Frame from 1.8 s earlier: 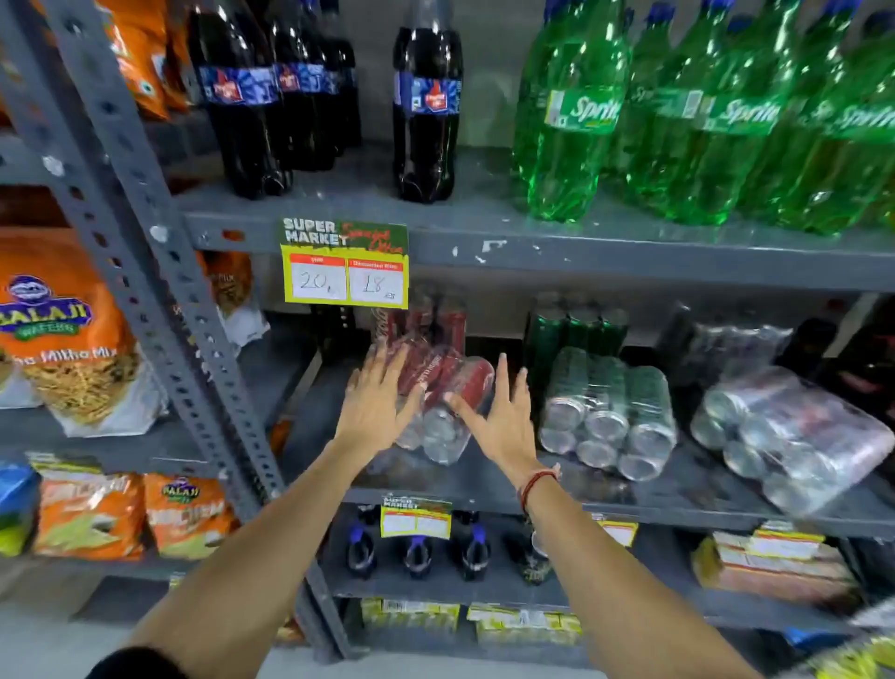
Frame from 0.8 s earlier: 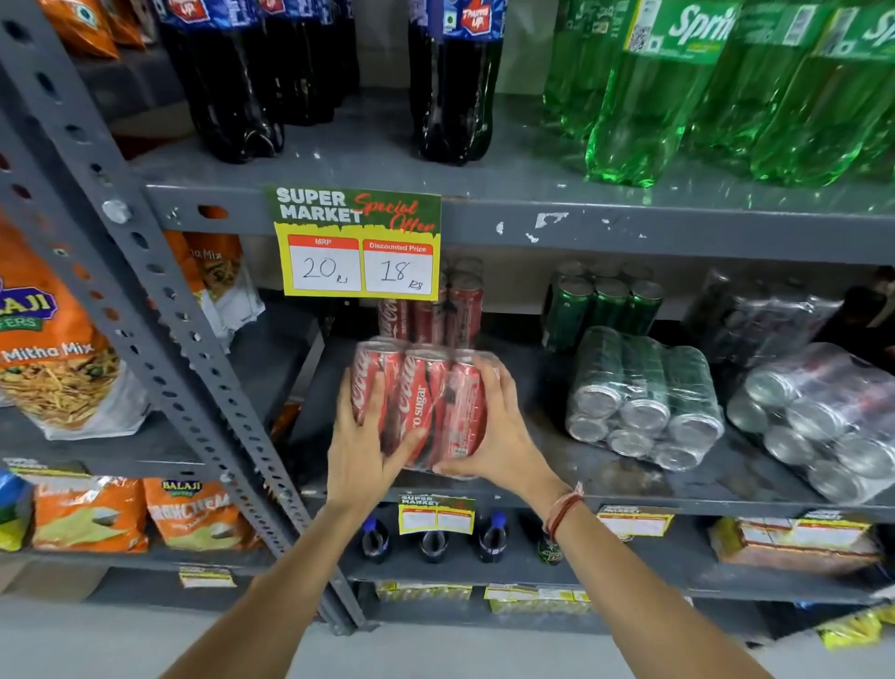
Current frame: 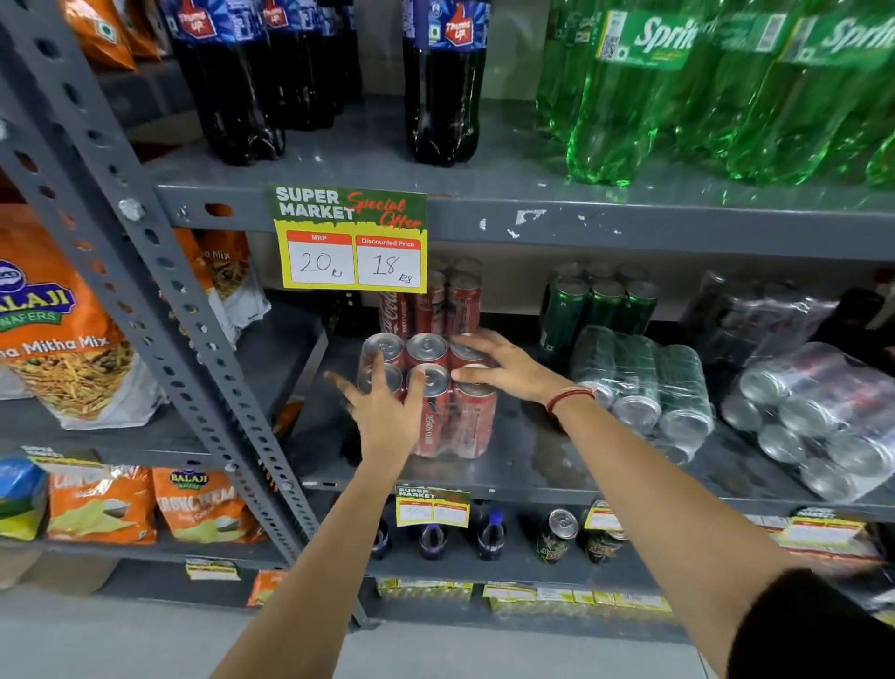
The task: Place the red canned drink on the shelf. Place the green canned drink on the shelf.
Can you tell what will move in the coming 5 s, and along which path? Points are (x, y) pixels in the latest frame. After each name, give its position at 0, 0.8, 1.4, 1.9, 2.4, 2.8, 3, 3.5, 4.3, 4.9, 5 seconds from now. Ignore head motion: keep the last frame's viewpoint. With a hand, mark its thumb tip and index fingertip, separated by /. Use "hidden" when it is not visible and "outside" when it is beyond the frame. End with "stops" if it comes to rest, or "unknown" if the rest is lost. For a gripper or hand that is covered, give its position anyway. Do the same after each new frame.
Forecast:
six-pack of red Coca-Cola cans: (428, 393) (438, 392) (424, 385) (425, 382) (418, 381) (371, 390) stops
six-pack of green cans: (640, 391) (640, 391) (640, 391) (640, 391) (640, 391) (636, 392) (633, 391) (644, 388) (670, 392) (655, 395) (660, 395)
left hand: (425, 367)/(377, 345) (425, 331)/(397, 305) (468, 411)/(393, 358) (380, 408)/(408, 328) (425, 400)/(426, 315) (640, 404)/(601, 333) (667, 405)/(608, 334) (667, 446)/(604, 348) (651, 407)/(596, 351) (655, 364)/(619, 327) (647, 355)/(630, 322)
right hand: (453, 373)/(452, 339) (493, 368)/(497, 353) (433, 345)/(430, 320) (431, 365)/(467, 351) (514, 353)/(547, 326) (663, 385)/(700, 351) (662, 391)/(700, 359) (663, 421)/(708, 348) (716, 386)/(742, 339) (673, 397)/(690, 356) (673, 397)/(693, 371)

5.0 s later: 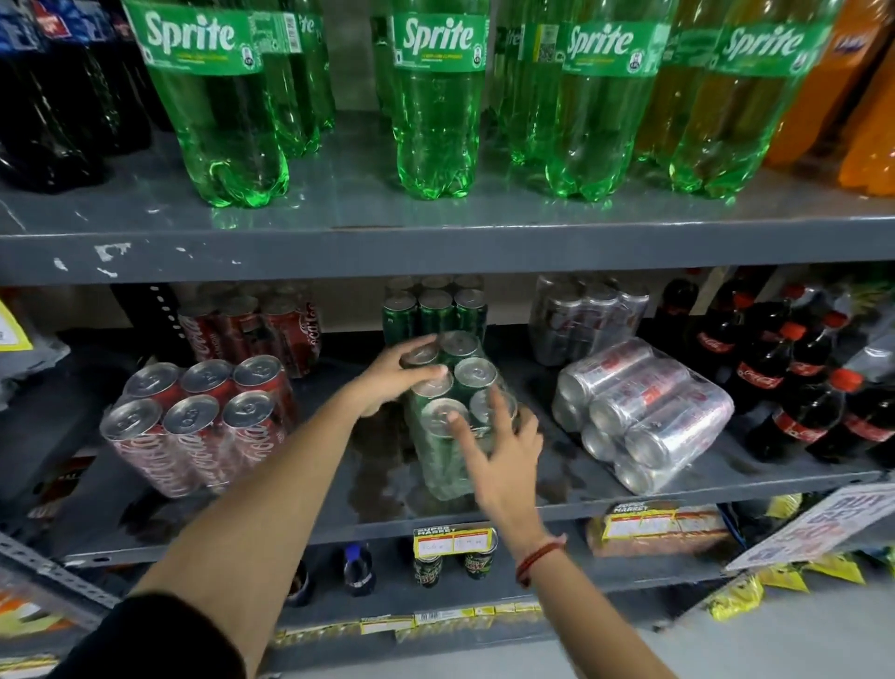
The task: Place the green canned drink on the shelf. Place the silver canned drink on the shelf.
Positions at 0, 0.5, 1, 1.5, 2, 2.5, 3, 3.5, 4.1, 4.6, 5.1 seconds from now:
six-pack of green cans: (459, 413) (447, 412) (439, 409) stops
left hand: (451, 370)/(442, 335) (484, 412)/(419, 370) (466, 439)/(413, 364) (413, 430)/(417, 359) (600, 387)/(579, 324) (647, 387)/(619, 344) (642, 426)/(589, 368) (625, 457)/(570, 394) (681, 425)/(617, 354) (603, 391)/(651, 335) (679, 397)/(612, 342)
right hand: (448, 418)/(488, 384) (480, 342)/(493, 317) (453, 374)/(467, 346) (453, 384)/(488, 365) (657, 383)/(708, 357) (665, 403)/(699, 388) (662, 432)/(704, 357) (658, 450)/(682, 391) (672, 401)/(661, 349) (640, 401)/(689, 378) (671, 330)/(662, 303)

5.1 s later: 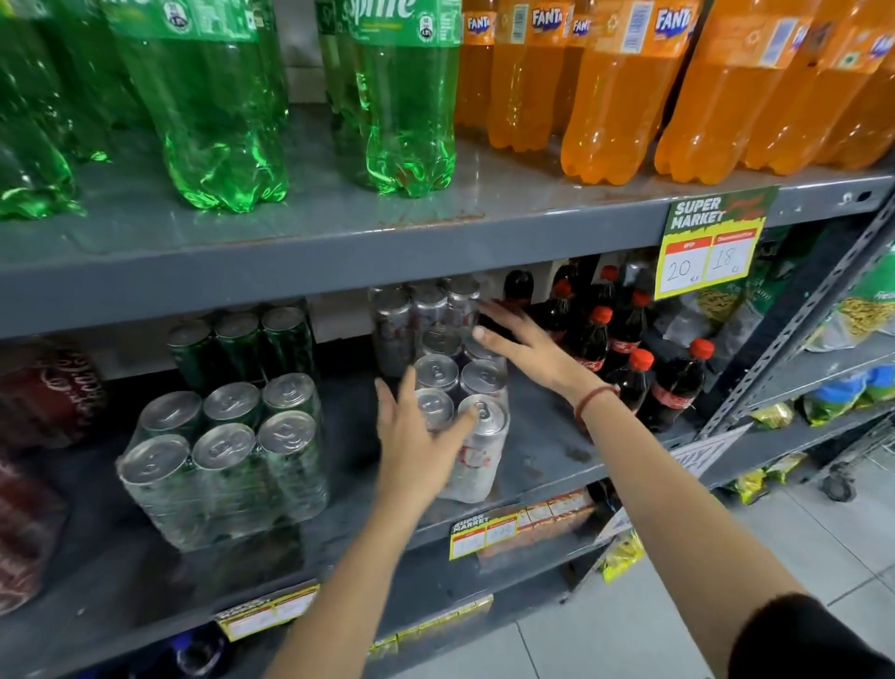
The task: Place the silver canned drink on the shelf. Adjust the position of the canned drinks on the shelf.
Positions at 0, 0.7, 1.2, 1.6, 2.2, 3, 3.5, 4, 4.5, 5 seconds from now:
six-pack of green cans: (227, 459) (227, 459) (227, 459) (227, 459) (227, 459) (234, 458) (240, 481) (238, 503) (236, 508) (245, 504)
six-pack of silver cans: (456, 410) (456, 396) (456, 395) (469, 426) (471, 430) (498, 419) stops
left hand: (477, 408)/(412, 355) (444, 426)/(433, 338) (460, 426)/(432, 347) (469, 461)/(440, 373) (471, 467)/(439, 377) (221, 501)/(172, 400) (219, 536)/(163, 429) (212, 560)/(161, 444) (212, 566)/(154, 446) outside
right hand: (473, 334)/(470, 304) (466, 369)/(487, 335) (461, 375)/(485, 336) (477, 406)/(496, 362) (481, 410)/(501, 365) (216, 495)/(257, 380) (227, 522)/(265, 404) (223, 550)/(268, 422) (210, 562)/(264, 430) outside

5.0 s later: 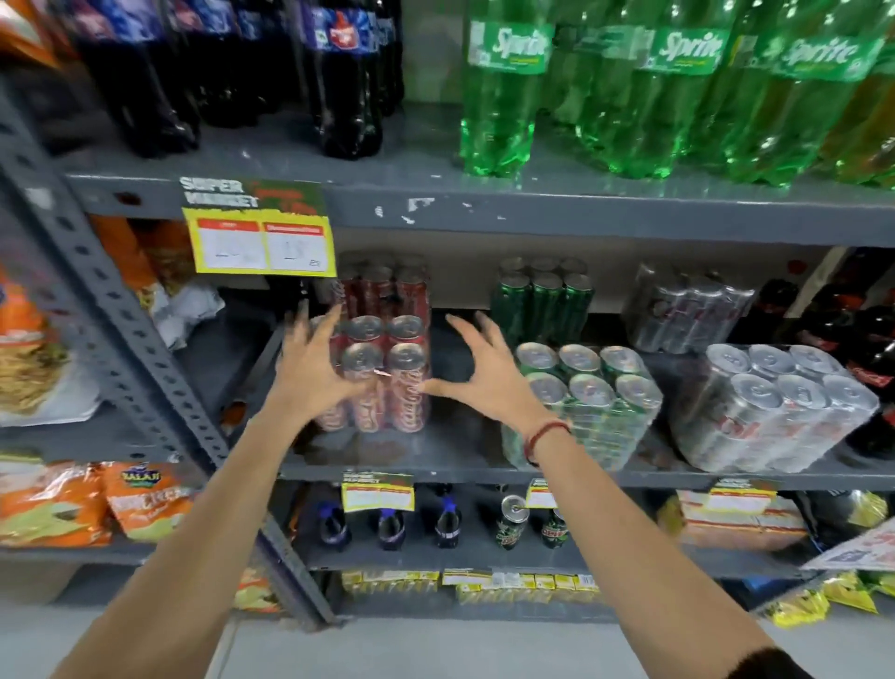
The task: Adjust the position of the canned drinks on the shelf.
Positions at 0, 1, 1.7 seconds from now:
six-pack of red Coca-Cola cans: (371, 374) (375, 391) (370, 395)
left hand: (374, 381)/(334, 302) (346, 420)/(314, 349) (348, 430)/(312, 357)
right hand: (422, 383)/(448, 316) (362, 419)/(391, 345) (361, 425)/(391, 350)

